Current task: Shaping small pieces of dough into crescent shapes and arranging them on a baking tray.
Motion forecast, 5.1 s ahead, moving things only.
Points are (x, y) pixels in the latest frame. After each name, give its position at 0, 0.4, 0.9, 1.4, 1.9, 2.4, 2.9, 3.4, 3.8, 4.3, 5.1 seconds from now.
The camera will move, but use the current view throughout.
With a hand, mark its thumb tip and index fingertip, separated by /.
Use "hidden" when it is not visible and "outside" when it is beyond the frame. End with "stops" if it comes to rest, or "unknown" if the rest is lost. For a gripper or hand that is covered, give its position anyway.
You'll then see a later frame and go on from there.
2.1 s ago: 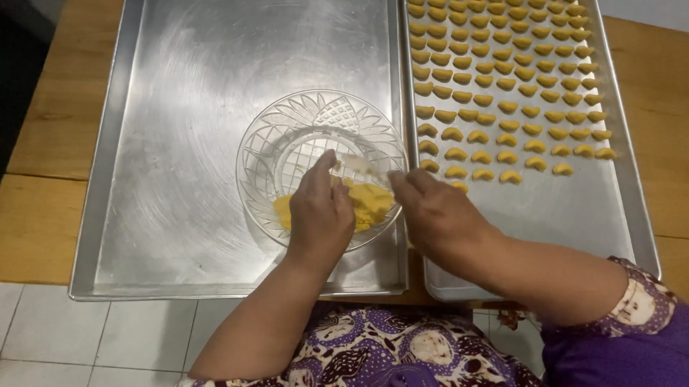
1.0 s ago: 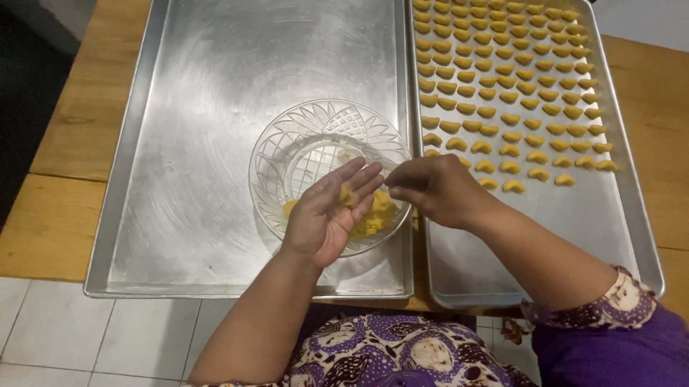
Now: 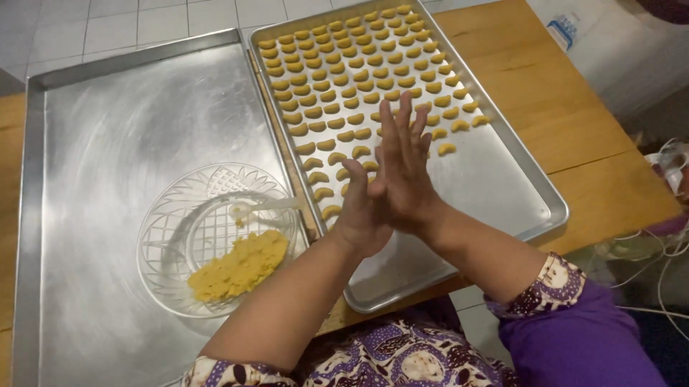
small yellow dough piece: hidden hidden hidden hidden (389, 191) (377, 195) (416, 199) (466, 176) (489, 135) stops
left hand: (340, 179)/(402, 134) (345, 201)/(374, 165) (344, 172)/(390, 159) (341, 169)/(398, 131) (337, 168)/(409, 141) (328, 157)/(402, 147) (388, 157)/(401, 153) (451, 135)/(451, 146) (497, 169)/(471, 145) (502, 168)/(477, 136) (469, 181)/(448, 147)
right hand: (373, 199)/(376, 113) (371, 189)/(394, 118) (353, 271)/(357, 174) (372, 216)/(395, 131) (380, 154)/(417, 101) (400, 174)/(408, 114) (419, 204)/(411, 189) (469, 174)/(468, 164) (492, 141)/(494, 131) (488, 144)/(488, 134) (472, 138)/(476, 125)

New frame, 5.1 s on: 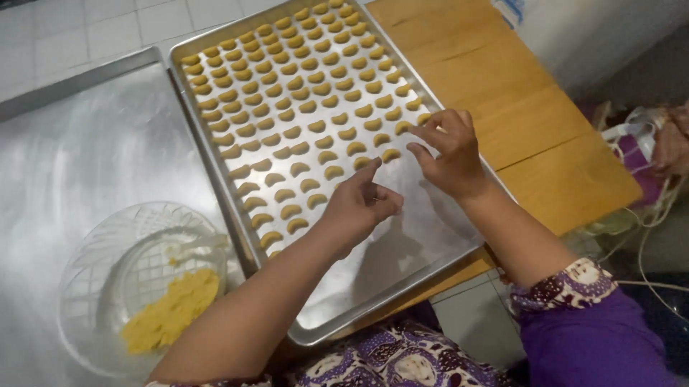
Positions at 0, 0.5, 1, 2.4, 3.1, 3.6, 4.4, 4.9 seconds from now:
translucent plastic spoon: (197, 247) (197, 247) (199, 241) (183, 279) (188, 281) (194, 287) (188, 260) (196, 262)
left hand: (396, 203)/(378, 162) (146, 289)/(129, 256) (206, 308)/(187, 288) (160, 299)/(131, 281) (154, 295)/(150, 283) (167, 304)/(135, 275) (109, 296)/(137, 319) (99, 368)/(85, 271)
right hand: (410, 145)/(410, 133) (217, 263)/(197, 253) (235, 238)/(216, 234) (189, 288)/(191, 282) (196, 291)/(189, 285) (194, 296)/(191, 291) (201, 268)/(196, 246) outside/(76, 293)

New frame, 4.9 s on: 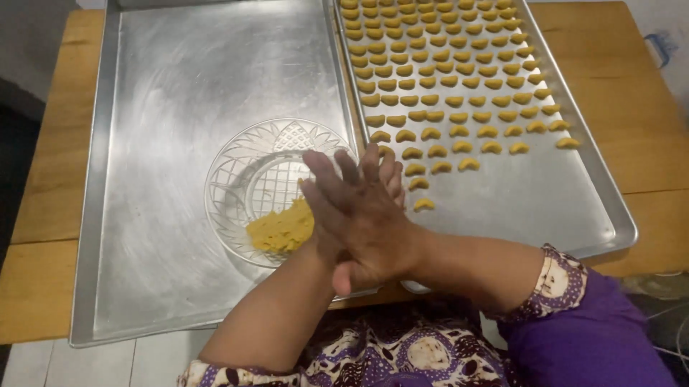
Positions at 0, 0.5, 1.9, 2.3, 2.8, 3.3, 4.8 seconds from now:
small yellow dough piece: hidden hidden hidden (413, 204) (416, 199) (469, 223) (526, 149)
left hand: (324, 240)/(324, 154) (385, 149)/(462, 139) (374, 162)/(441, 126) (381, 171)/(454, 127) (361, 153)/(449, 145) (476, 157)/(478, 151) (540, 181)/(523, 147)
right hand: (351, 272)/(322, 169) (404, 261)/(417, 167) (406, 206)/(446, 117) (392, 193)/(433, 125) (443, 196)/(450, 150) (473, 226)/(474, 212) (541, 159)/(545, 151)

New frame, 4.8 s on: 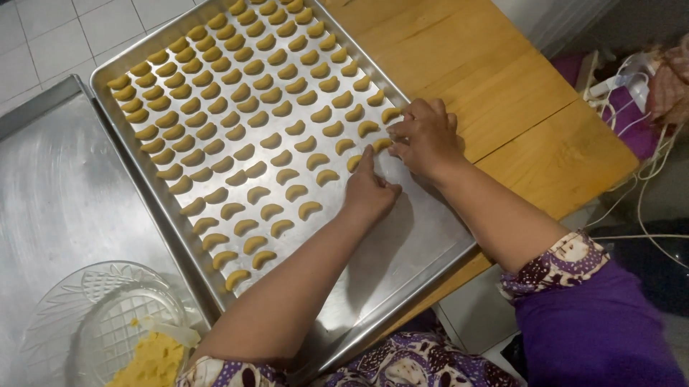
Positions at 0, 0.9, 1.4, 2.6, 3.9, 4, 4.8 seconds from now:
translucent plastic spoon: (170, 330) (170, 330) (170, 330) hidden (122, 378) (119, 373) (140, 321)
small yellow dough piece: (381, 144) (356, 160) stops
small yellow dough piece: hidden hidden hidden hidden outside (118, 375) outside
left hand: (393, 186)/(369, 150) (276, 256)/(262, 208) (104, 364)/(105, 341) (169, 361)/(141, 373) outside/(86, 362) (110, 382)/(112, 354) outside
right hand: (394, 152)/(395, 142) (341, 175)/(328, 170) (167, 353)/(159, 326) (199, 332)/(189, 339) (156, 358)/(158, 365) (159, 362)/(160, 369) (166, 310)/(167, 302)

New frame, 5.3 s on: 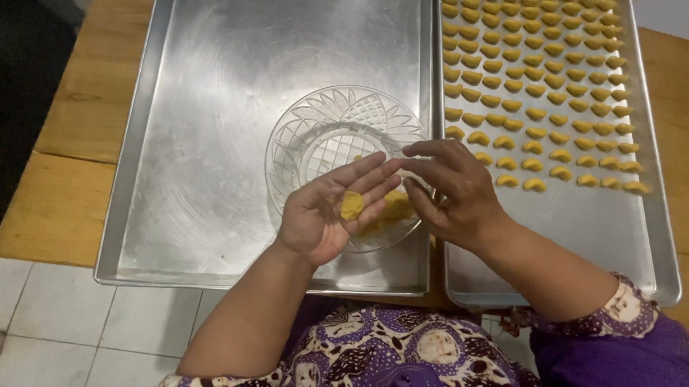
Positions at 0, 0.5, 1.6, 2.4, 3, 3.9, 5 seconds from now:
small yellow dough piece: (351, 204) hidden hidden hidden hidden (492, 203) (571, 206)
left hand: (342, 193)/(382, 156) (405, 141)/(496, 156) (501, 177)/(531, 162) (523, 160)/(588, 160) (481, 164)/(556, 146) (449, 146)/(539, 158) (552, 161)/(546, 160)
right hand: (410, 179)/(398, 167) (444, 287)/(450, 178) (481, 273)/(526, 188) (456, 260)/(510, 188) (502, 221)/(589, 129) (558, 209)/(583, 129) (573, 212)/(575, 201)

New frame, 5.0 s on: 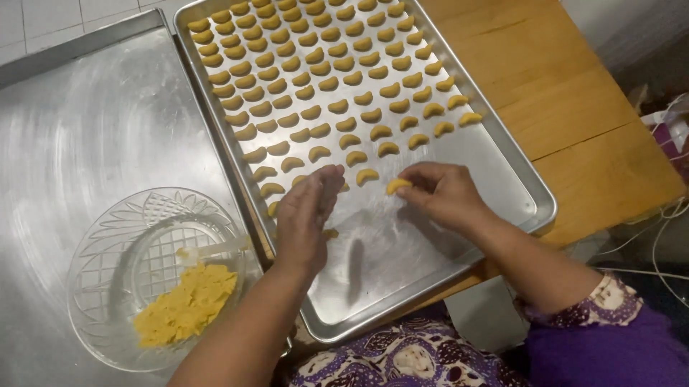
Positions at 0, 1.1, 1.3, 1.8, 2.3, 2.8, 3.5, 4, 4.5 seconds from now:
translucent plastic spoon: (213, 250) (213, 250) (213, 250) (210, 249) (208, 247) (209, 259) (211, 279) (193, 271) (198, 262)
small yellow dough piece: (398, 186) (392, 166) stops
small yellow dough piece: hidden hidden hidden hidden hidden hidden (181, 293) (154, 302) hidden
left hand: (315, 177)/(334, 166) (407, 216)/(381, 177) (405, 219)/(379, 180) (209, 263)/(217, 232) (202, 321)/(179, 295) (195, 302)/(185, 296) (166, 304)/(138, 284) (155, 307)/(130, 281) (112, 305)/(132, 320)
right hand: (400, 192)/(398, 180) (400, 171)/(400, 162) (401, 171)/(402, 160) (339, 209)/(325, 208) (229, 245)/(221, 235) (244, 266)/(235, 261) (215, 283)/(225, 282) (219, 285)/(217, 283) (205, 268)/(208, 234)

